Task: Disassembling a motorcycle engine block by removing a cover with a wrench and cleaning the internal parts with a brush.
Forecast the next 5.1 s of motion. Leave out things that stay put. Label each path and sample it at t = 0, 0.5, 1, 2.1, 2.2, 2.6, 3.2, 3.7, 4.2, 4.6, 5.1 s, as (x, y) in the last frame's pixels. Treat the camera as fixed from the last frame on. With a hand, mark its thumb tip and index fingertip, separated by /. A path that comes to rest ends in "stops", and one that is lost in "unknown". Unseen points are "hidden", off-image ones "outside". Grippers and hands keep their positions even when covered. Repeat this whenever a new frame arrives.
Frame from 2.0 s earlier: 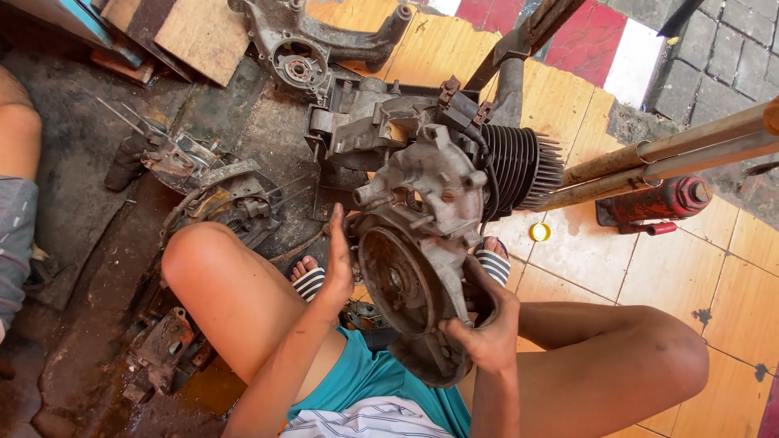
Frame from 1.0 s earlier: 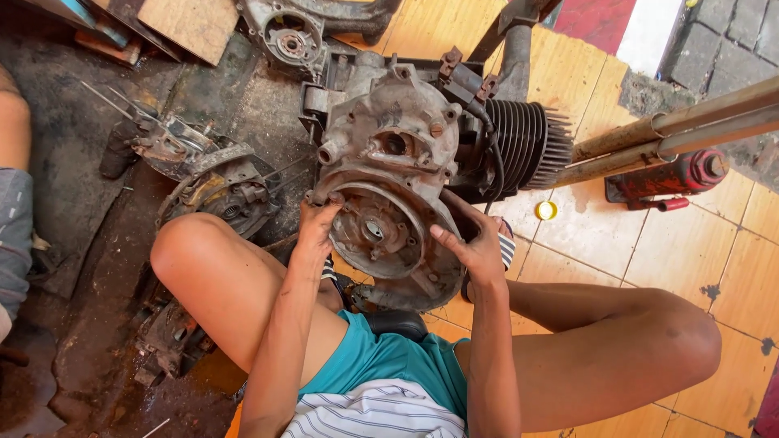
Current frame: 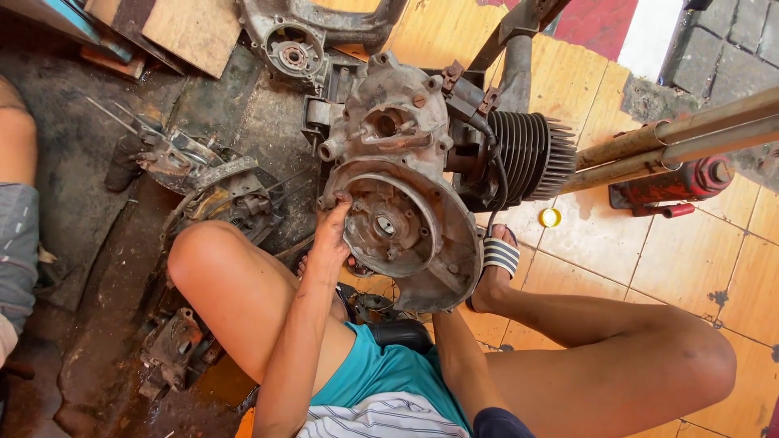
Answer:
grey metal crankcase cover: (394, 183) (396, 179) (398, 184) (430, 182) (428, 181) (430, 181) (430, 184) (429, 180) stops
orange and yellow handled brush: hidden hidden (497, 232) (543, 239) (517, 240) (436, 235) (453, 247) (489, 226) (489, 228) stops
left hand: (360, 177)/(353, 177) (361, 179)/(356, 179) (362, 188)/(356, 188) (389, 200)/(374, 186) (385, 199)/(371, 185) (390, 200)/(369, 180) (395, 203)/(365, 180) (386, 209)/(360, 192) (388, 207)/(362, 190) (383, 204)/(362, 189) (382, 202)/(361, 189)
right hand: (467, 231)/(476, 233) (490, 235)/(497, 240) (492, 252)/(494, 258) (515, 222)/(514, 206) (486, 225)/(485, 209) (439, 249)/(416, 211) (438, 235)/(430, 216) (476, 210)/(467, 198) (473, 224)/(471, 213) (481, 225)/(476, 217) (471, 221)/(469, 212)

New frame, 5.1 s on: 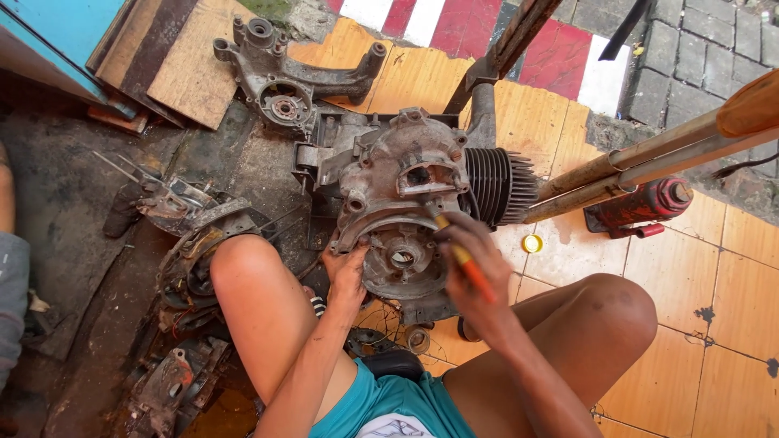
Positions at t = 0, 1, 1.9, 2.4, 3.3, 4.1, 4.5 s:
orange and yellow handled brush: (461, 252) (432, 297) (408, 303) (396, 302) (387, 300) (384, 302) (387, 307)
left hand: (367, 236)/(347, 224) (369, 245)/(350, 235) (378, 238)/(357, 226) (381, 227)/(358, 218) stops
right hand: (442, 244)/(439, 235) (431, 294)/(421, 275) (395, 298)/(386, 278) (389, 298)/(377, 280) (380, 297)/(372, 281) (380, 300)/(365, 284) (378, 302)/(366, 293)

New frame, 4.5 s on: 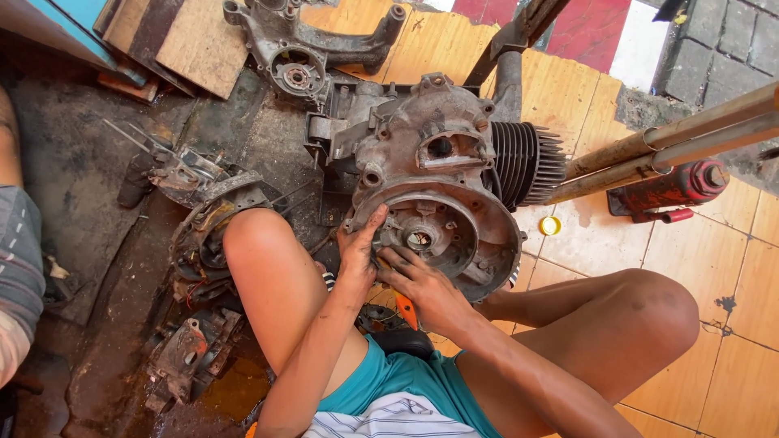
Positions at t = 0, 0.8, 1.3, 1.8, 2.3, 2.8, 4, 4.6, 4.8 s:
orange and yellow handled brush: (399, 290) (414, 298) (424, 307) (422, 312) (445, 294) (444, 312) (461, 280) (465, 276) (453, 289)
left hand: (393, 202)/(371, 194) (390, 203)/(366, 196) (408, 212)/(385, 192) (394, 205)/(374, 198) (392, 207)/(373, 201) (394, 207)/(373, 203) (386, 208)/(367, 204) (381, 211)/(347, 216) (381, 213)/(346, 216)
right hand: (390, 284)/(378, 275) (412, 296)/(385, 280) (429, 310)/(405, 290) (419, 305)/(405, 294) (442, 297)/(431, 287) (444, 302)/(432, 287) (456, 274)/(442, 252) (465, 273)/(453, 253) (452, 284)/(443, 263)

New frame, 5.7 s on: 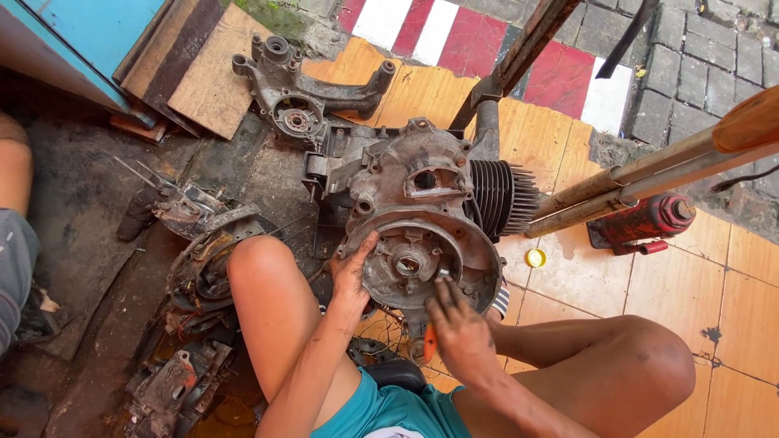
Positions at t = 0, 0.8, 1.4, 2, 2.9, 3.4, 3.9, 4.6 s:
orange and yellow handled brush: (433, 321) (427, 329) (444, 296) (432, 269) (413, 266) (393, 258) (407, 260) (405, 263)
left hand: (375, 237)/(350, 234) (374, 239)/(341, 243) (376, 236)/(343, 241) (385, 234)/(367, 232) (394, 232)/(372, 225) (387, 238)/(361, 233) (388, 238)/(363, 231) (390, 232)/(367, 225)
right hand: (445, 325)/(429, 296) (430, 325)/(421, 306) (439, 292)/(428, 271) (427, 266)/(408, 249) (400, 255)/(396, 239) (380, 251)/(382, 241) (382, 252)/(392, 238) (382, 258)/(389, 243)

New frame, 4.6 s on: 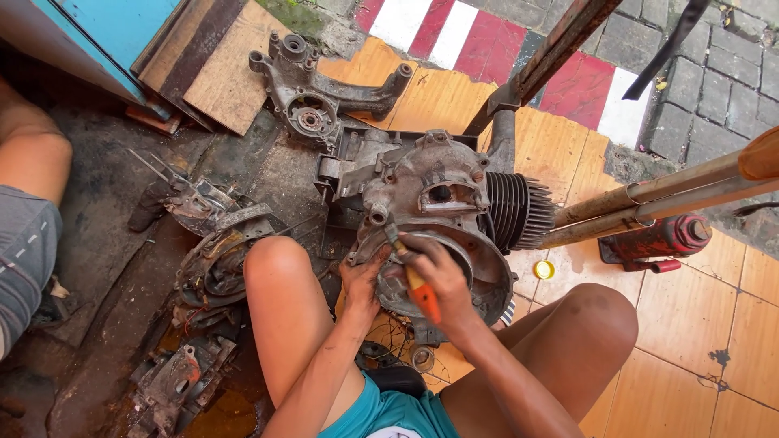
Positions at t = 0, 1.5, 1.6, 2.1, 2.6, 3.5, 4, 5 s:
orange and yellow handled brush: (413, 275) (480, 284) (464, 280) (470, 252) (466, 245) (488, 247) (497, 247) (428, 256)
left hand: (399, 240)/(375, 231) (396, 246)/(373, 237) (393, 248)/(372, 241) (401, 243)/(375, 233) (395, 248)/(371, 235) (393, 258)/(364, 239) (394, 256)/(365, 238) (382, 258)/(362, 233)
right hand: (390, 268)/(398, 255) (450, 262)/(456, 262) (441, 272)/(444, 265) (443, 246)/(453, 232) (435, 238)/(454, 228) (458, 230)/(473, 228) (475, 231)/(480, 231) (399, 241)/(401, 238)

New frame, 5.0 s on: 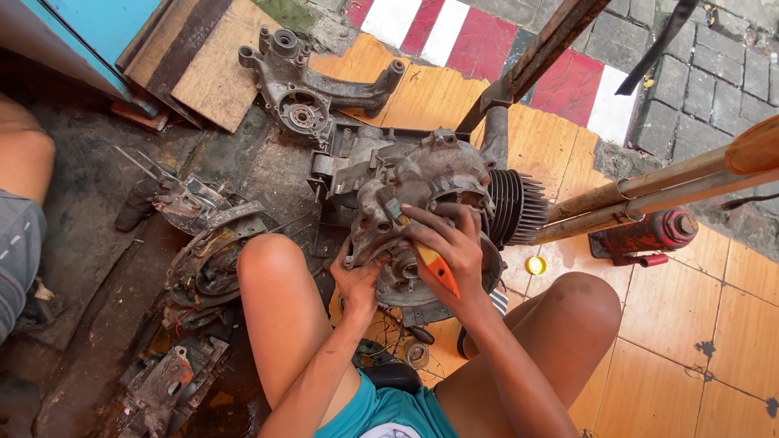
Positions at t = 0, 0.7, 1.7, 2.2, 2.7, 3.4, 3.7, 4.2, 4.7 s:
orange and yellow handled brush: (425, 251) (423, 252) (419, 297) (419, 291) (464, 284) (462, 288) (459, 292) (463, 289) (472, 290)
left hand: (377, 254)/(357, 230) (372, 253)/(354, 234) (395, 253)/(364, 233) (393, 251)/(364, 234) (389, 248)/(362, 231) (389, 247)/(361, 232) (387, 248)/(360, 235) stops
right hand: (396, 236)/(398, 233) (398, 235)/(399, 232) (401, 276)/(400, 270) (402, 274)/(396, 267) (460, 269)/(449, 258) (459, 277)/(442, 263) (455, 278)/(440, 266) (462, 283)/(451, 262) (467, 284)/(447, 271)

